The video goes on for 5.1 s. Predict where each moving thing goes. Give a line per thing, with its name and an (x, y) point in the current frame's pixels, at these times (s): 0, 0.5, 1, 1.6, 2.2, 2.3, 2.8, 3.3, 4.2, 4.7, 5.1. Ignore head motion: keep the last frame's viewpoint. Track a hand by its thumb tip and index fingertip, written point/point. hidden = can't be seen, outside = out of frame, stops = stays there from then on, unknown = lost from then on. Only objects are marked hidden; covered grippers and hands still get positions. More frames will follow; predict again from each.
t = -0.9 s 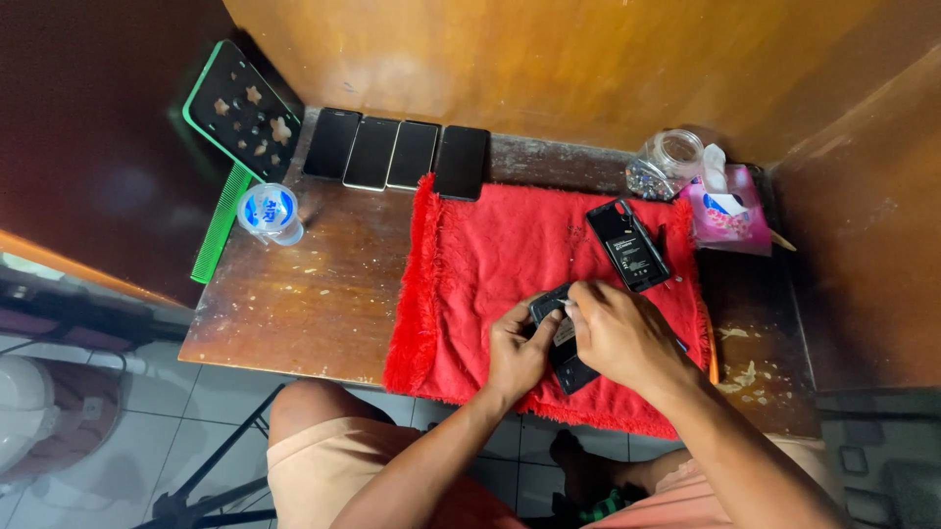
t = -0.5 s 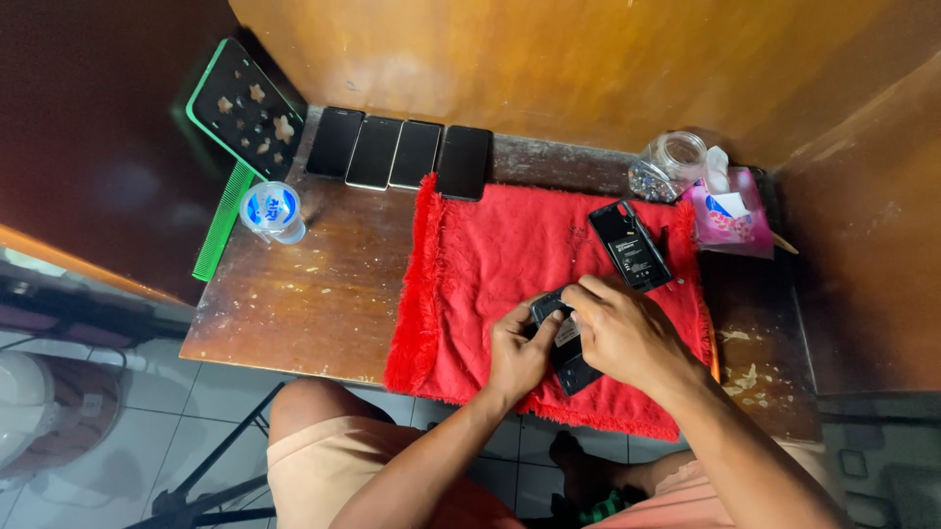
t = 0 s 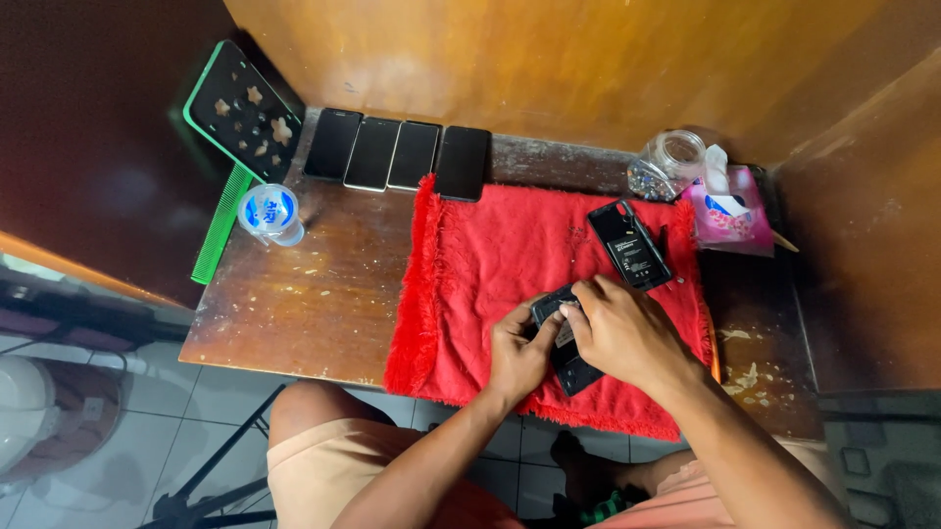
small blue-handled screwdriver: (575, 306) (601, 295) hidden hidden (594, 318) (591, 324) (579, 317) (576, 314) (572, 308) (577, 307) (582, 303)
left hand: (563, 313)/(561, 296) (562, 312)/(560, 296) (557, 311)/(557, 298) (552, 311)/(549, 306) (563, 308)/(559, 314) (563, 308)/(560, 318) (567, 310)/(564, 315) (568, 313)/(568, 305) (566, 313)/(564, 293) stops
right hand: (572, 311)/(578, 301) (594, 302)/(597, 297) (611, 264)/(600, 264) (602, 223)/(602, 223) (584, 321)/(572, 299) (577, 328)/(568, 315) (569, 315)/(559, 308) (575, 318)/(563, 311) (575, 315)/(591, 319) (566, 312)/(556, 291) (565, 310)/(565, 285)

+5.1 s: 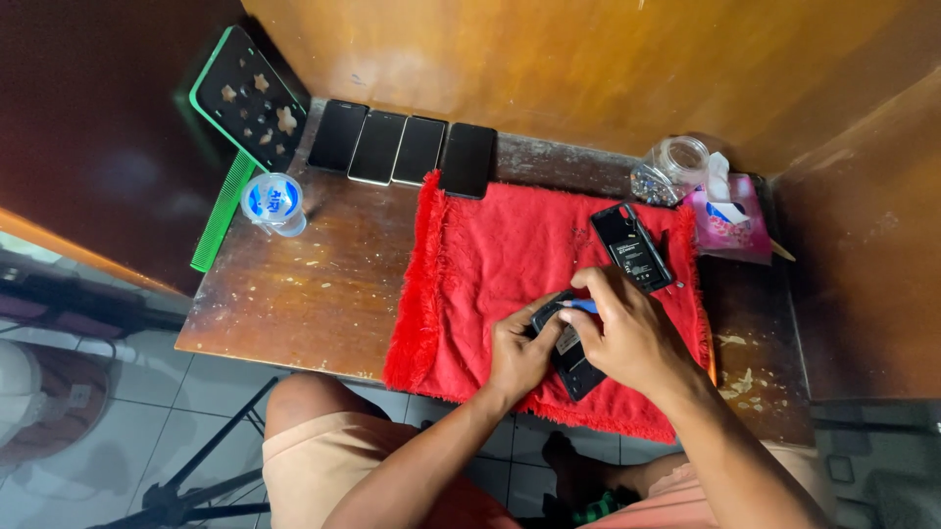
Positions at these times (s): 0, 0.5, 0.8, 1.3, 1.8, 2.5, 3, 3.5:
small blue-handled screwdriver: (584, 304) (586, 307) (586, 309) (589, 308) (587, 308) (606, 303) (633, 253) (630, 249)
left hand: (569, 313)/(568, 292) (570, 311)/(570, 291) (567, 312)/(568, 290) (569, 312)/(569, 290) (569, 311)/(570, 291) (565, 313)/(566, 297) (555, 312)/(554, 302) (551, 315)/(549, 303)
right hand: (567, 311)/(568, 285) (575, 312)/(570, 293) (569, 317)/(571, 294) (576, 310)/(571, 292) (584, 312)/(574, 301) (606, 302)/(598, 288) (616, 252)/(610, 251) (609, 241)/(601, 235)

